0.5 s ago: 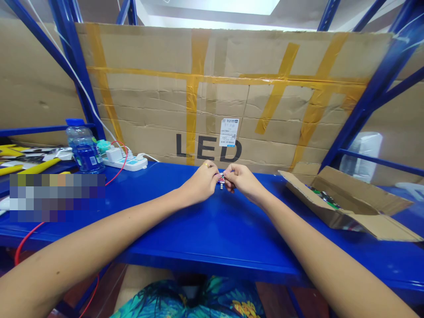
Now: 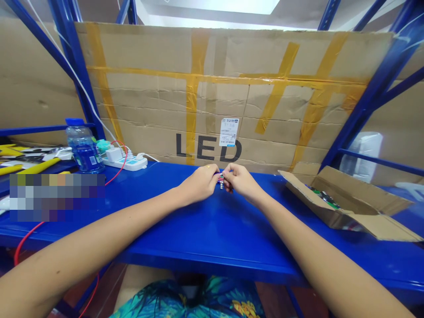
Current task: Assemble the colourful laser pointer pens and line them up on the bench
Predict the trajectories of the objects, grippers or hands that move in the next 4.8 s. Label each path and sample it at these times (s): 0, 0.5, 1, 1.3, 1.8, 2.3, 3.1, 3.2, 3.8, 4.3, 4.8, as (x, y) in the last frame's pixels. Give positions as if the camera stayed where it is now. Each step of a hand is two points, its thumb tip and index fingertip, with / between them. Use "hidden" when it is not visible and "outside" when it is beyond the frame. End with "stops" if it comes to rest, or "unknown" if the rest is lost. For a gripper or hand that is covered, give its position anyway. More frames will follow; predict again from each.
pen end cap with keychain clip: hidden hidden (252, 197) (243, 195) (226, 182) (223, 176) (224, 173) (224, 173) hidden hidden hidden
left hand: (220, 174)/(219, 178) (219, 178)/(216, 181) (216, 177)/(214, 178) (218, 179)/(215, 179) (222, 182)/(222, 184) (218, 179)/(219, 182) (219, 178)/(219, 176) (217, 179)/(218, 178) (211, 166)/(214, 166) (200, 145)/(214, 159) (192, 142)/(210, 158)
right hand: (218, 171)/(226, 175) (219, 175)/(229, 179) (250, 196)/(253, 195) (243, 200)/(245, 197) (229, 187)/(232, 187) (224, 175)/(230, 177) (227, 176)/(230, 178) (225, 176)/(227, 179) (227, 170)/(223, 171) (226, 175)/(228, 181) (226, 176)/(226, 182)

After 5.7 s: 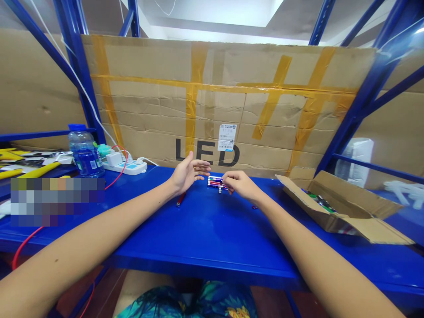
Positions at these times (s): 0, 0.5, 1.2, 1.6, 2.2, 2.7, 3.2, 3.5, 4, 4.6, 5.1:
left hand: (193, 150)/(210, 165) (193, 149)/(210, 165) (193, 149)/(211, 165) (193, 150)/(211, 166) (193, 150)/(211, 166) (194, 150)/(211, 166) (194, 150)/(211, 166) (193, 148)/(211, 164) (195, 149)/(210, 166) (213, 181)/(215, 178) (209, 178)/(213, 176)
right hand: (224, 181)/(224, 186) (225, 178)/(224, 184) (223, 180)/(218, 184) (223, 180)/(218, 184) (223, 179)/(220, 184) (223, 178)/(222, 184) (222, 178)/(221, 184) (222, 178)/(221, 184) (229, 173)/(227, 179) (219, 181)/(213, 180) (227, 176)/(228, 178)

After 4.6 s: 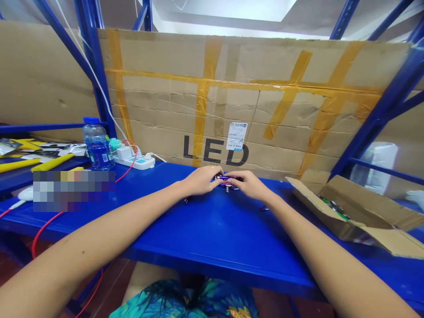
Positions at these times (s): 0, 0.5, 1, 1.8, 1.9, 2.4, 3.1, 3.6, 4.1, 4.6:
red laser pointer pen: (187, 200) (187, 200) (187, 200) (187, 200) (187, 200) (187, 200) (187, 200) (187, 200) (215, 202) (247, 216)
left hand: (222, 179)/(223, 177) (217, 176)/(221, 174) (220, 171)/(221, 169) (221, 171)/(222, 171) (220, 172)/(222, 172) (218, 174)/(220, 174) (220, 171)/(220, 173) (199, 188)/(194, 186) (214, 195)/(216, 195) (218, 196)/(217, 195)
right hand: (228, 180)/(221, 179) (236, 176)/(236, 177) (236, 173)/(234, 171) (235, 169)/(234, 172) (234, 170)/(233, 173) (233, 173)/(227, 174) (230, 173)/(225, 174) (235, 181)/(230, 184) (224, 194)/(230, 201) (256, 224)/(259, 221)

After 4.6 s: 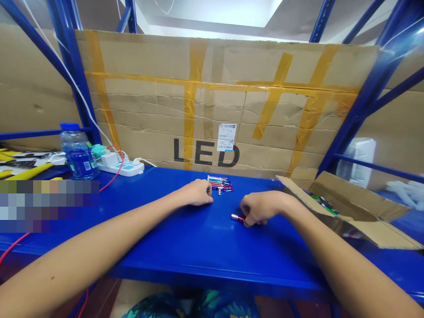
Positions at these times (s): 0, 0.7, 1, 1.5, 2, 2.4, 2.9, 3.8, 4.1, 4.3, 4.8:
red laser pointer pen: (239, 219) (233, 217) (234, 217) (233, 190) (226, 191) stops
small silver button batteries: (219, 192) (220, 196) (220, 198) (221, 202) (222, 206) (222, 206) (222, 206) (222, 206) (222, 206) (224, 205) (226, 194)
left hand: (210, 200)/(208, 199) (222, 199)/(220, 198) (220, 200)/(220, 201) (217, 199)/(217, 203) (219, 192)/(218, 194) (223, 192)/(226, 194) (219, 201)/(222, 202) (223, 194)/(226, 195) (221, 195)/(223, 196) (222, 207)/(224, 208) (224, 194)/(227, 193)
right hand: (248, 227)/(252, 224) (237, 223)/(242, 224) (238, 223)/(242, 223) (235, 196)/(233, 193) (231, 198)/(227, 196) (230, 198)/(223, 197) (235, 199)/(226, 200) (230, 202)/(222, 200) (231, 201)/(225, 199) (232, 200)/(227, 201) (231, 202)/(222, 200)

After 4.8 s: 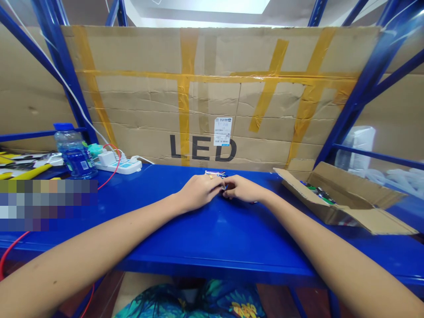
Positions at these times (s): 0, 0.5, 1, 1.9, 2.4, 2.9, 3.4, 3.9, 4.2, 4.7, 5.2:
red laser pointer pen: (225, 187) (220, 186) (202, 167) (212, 179) (216, 180) stops
left hand: (221, 188)/(223, 187) (219, 190)/(221, 185) (201, 158)/(203, 158) (215, 181)/(215, 182) (210, 180)/(215, 185) (214, 181)/(214, 185) (214, 178)/(216, 181) (216, 179)/(217, 181) (214, 183)/(213, 185) (215, 187)/(215, 188) (213, 184)/(215, 188)
right hand: (228, 196)/(219, 194) (221, 196)/(220, 193) (206, 194)/(204, 191) (216, 178)/(219, 181) (216, 180)/(221, 189) (217, 180)/(222, 189) (220, 178)/(224, 188) (220, 179)/(226, 188) (219, 183)/(222, 191) (218, 185)/(223, 192) (216, 182)/(221, 190)

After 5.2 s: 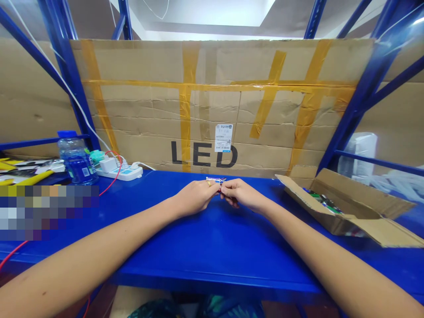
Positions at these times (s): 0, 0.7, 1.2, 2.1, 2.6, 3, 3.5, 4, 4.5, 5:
red laser pointer pen: (219, 189) (218, 191) (221, 198) (219, 196) (218, 196) (218, 191) (222, 190) (218, 188) (218, 186) (218, 181)
pen end cap with keychain clip: hidden (246, 204) (227, 202) (225, 198) (223, 196) (225, 190) (226, 191) (224, 188) (225, 186) (229, 181)
left hand: (215, 192)/(217, 196) (218, 195)/(218, 194) (221, 204)/(227, 196) (215, 197)/(216, 200) (215, 197)/(217, 198) (220, 197)/(221, 190) (220, 193)/(222, 189) (219, 191)/(217, 188) (217, 189)/(214, 186) (212, 183)/(213, 181)
right hand: (218, 190)/(223, 198) (245, 209)/(251, 209) (227, 202)/(222, 203) (224, 201)/(225, 206) (228, 199)/(222, 205) (230, 192)/(226, 199) (227, 189)/(225, 198) (225, 189)/(224, 198) (226, 188)/(223, 196) (233, 182)/(230, 187)

